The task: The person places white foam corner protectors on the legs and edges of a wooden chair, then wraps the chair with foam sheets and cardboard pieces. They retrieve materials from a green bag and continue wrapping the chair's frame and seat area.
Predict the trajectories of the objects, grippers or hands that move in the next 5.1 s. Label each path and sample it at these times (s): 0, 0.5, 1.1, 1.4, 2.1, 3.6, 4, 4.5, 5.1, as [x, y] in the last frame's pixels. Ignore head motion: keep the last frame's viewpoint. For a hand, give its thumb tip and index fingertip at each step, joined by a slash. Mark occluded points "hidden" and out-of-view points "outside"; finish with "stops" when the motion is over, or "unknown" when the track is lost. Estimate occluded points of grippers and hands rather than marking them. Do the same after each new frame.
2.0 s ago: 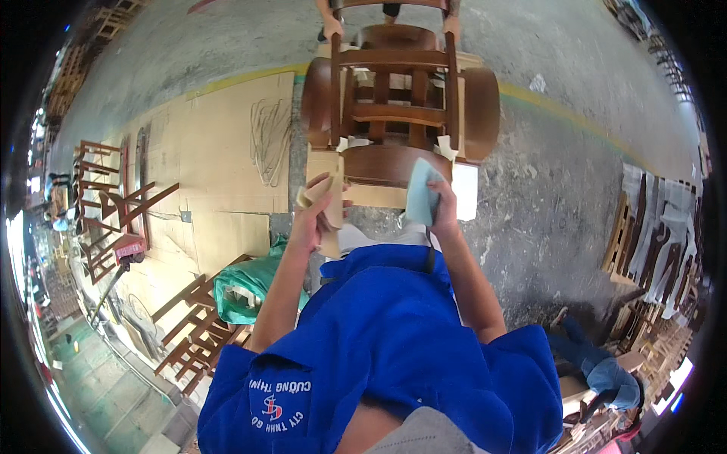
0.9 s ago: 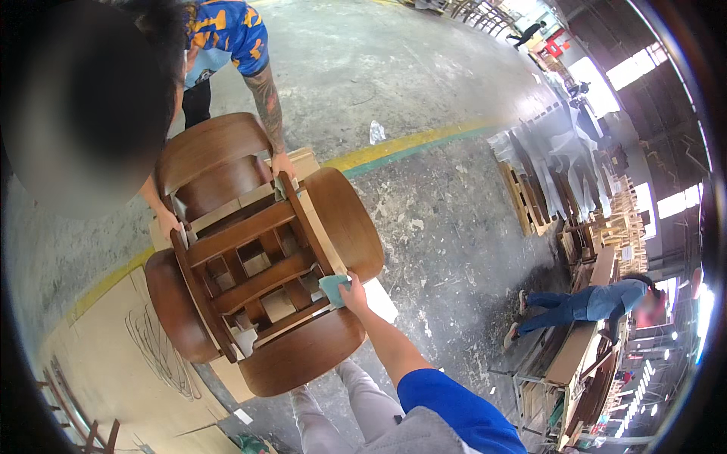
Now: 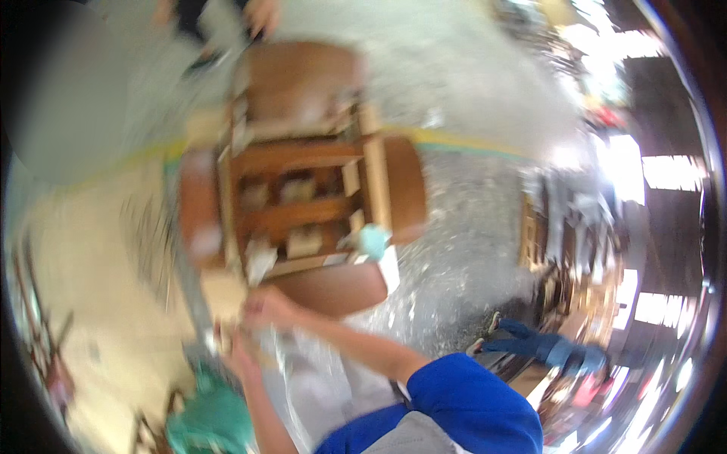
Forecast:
cream foam piece: [252, 335] [257, 254] [253, 261] [250, 262] [244, 264] [244, 264] [244, 264] [244, 264] hidden
cream foam piece: [249, 381] [232, 395] [214, 299] [232, 251] [231, 127] [228, 129] [228, 129] [228, 129] hidden
cream foam piece: [233, 340] [233, 401] [212, 320] [226, 276] [240, 386] [362, 116] [362, 122] hidden hidden
left hand: [236, 328]/[220, 319] [230, 388]/[223, 385] [213, 298]/[209, 297] [232, 251]/[225, 252] [240, 388]/[232, 386] [319, 427]/[317, 427] [330, 430]/[329, 428] [278, 430]/[269, 431] [215, 440]/[211, 442]
right hand: [248, 313]/[248, 308] [255, 258]/[263, 247] [256, 260]/[260, 247] [247, 248]/[245, 245] [237, 128]/[247, 128] [360, 122]/[365, 123] [361, 172]/[363, 165] [267, 397]/[264, 394] [199, 435]/[198, 439]

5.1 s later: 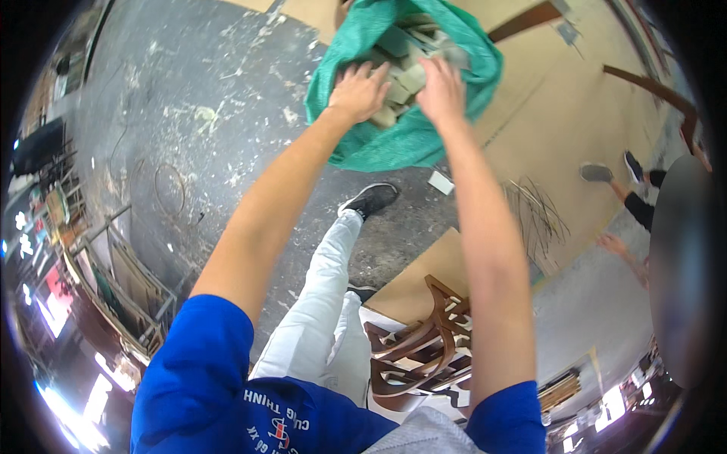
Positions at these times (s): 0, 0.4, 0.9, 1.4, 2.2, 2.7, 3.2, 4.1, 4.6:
light blue foam square: [396, 42] [396, 42] [422, 42] [453, 44] [505, 83] [508, 90] [519, 126] [418, 390] [462, 358]
small cream foam piece: hidden [443, 70] [440, 76] [436, 83] [477, 117] [471, 117] [475, 149] [404, 386] hidden
cream foam sheet: hidden hidden hidden hidden hidden [396, 70] [381, 60] [382, 295] [374, 347]
cream foam sheet: hidden hidden hidden hidden hidden [396, 70] [381, 60] [382, 295] [374, 347]
left hand: [388, 87]/[388, 64] [381, 88]/[380, 66] [379, 97]/[379, 77] [384, 92]/[381, 65] [412, 48]/[410, 53] [406, 80]/[389, 66] [404, 67]/[375, 59] [382, 301]/[386, 289] [375, 353]/[372, 342]
right hand: [427, 86]/[424, 68] [438, 69]/[444, 60] [408, 55]/[416, 41] [444, 46]/[459, 47] [496, 79]/[488, 79] [502, 83]/[496, 86] [519, 122]/[507, 121] [414, 390]/[416, 386] [459, 356]/[464, 350]

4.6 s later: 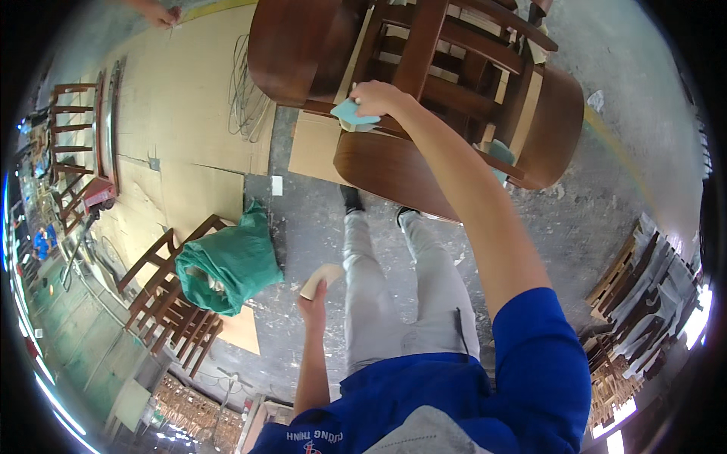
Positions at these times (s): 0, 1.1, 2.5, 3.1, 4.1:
cream foam sheet: [321, 279] [305, 210] outside outside outside
cream foam sheet: [321, 279] [306, 208] [548, 47] [544, 41] [543, 40]
left hand: [321, 282]/[320, 280] [298, 216]/[298, 211] outside outside [324, 213]/[329, 222]
right hand: [360, 115]/[356, 105] [502, 166]/[501, 159] [541, 47]/[530, 44] [537, 39]/[518, 37] [455, 236]/[450, 232]

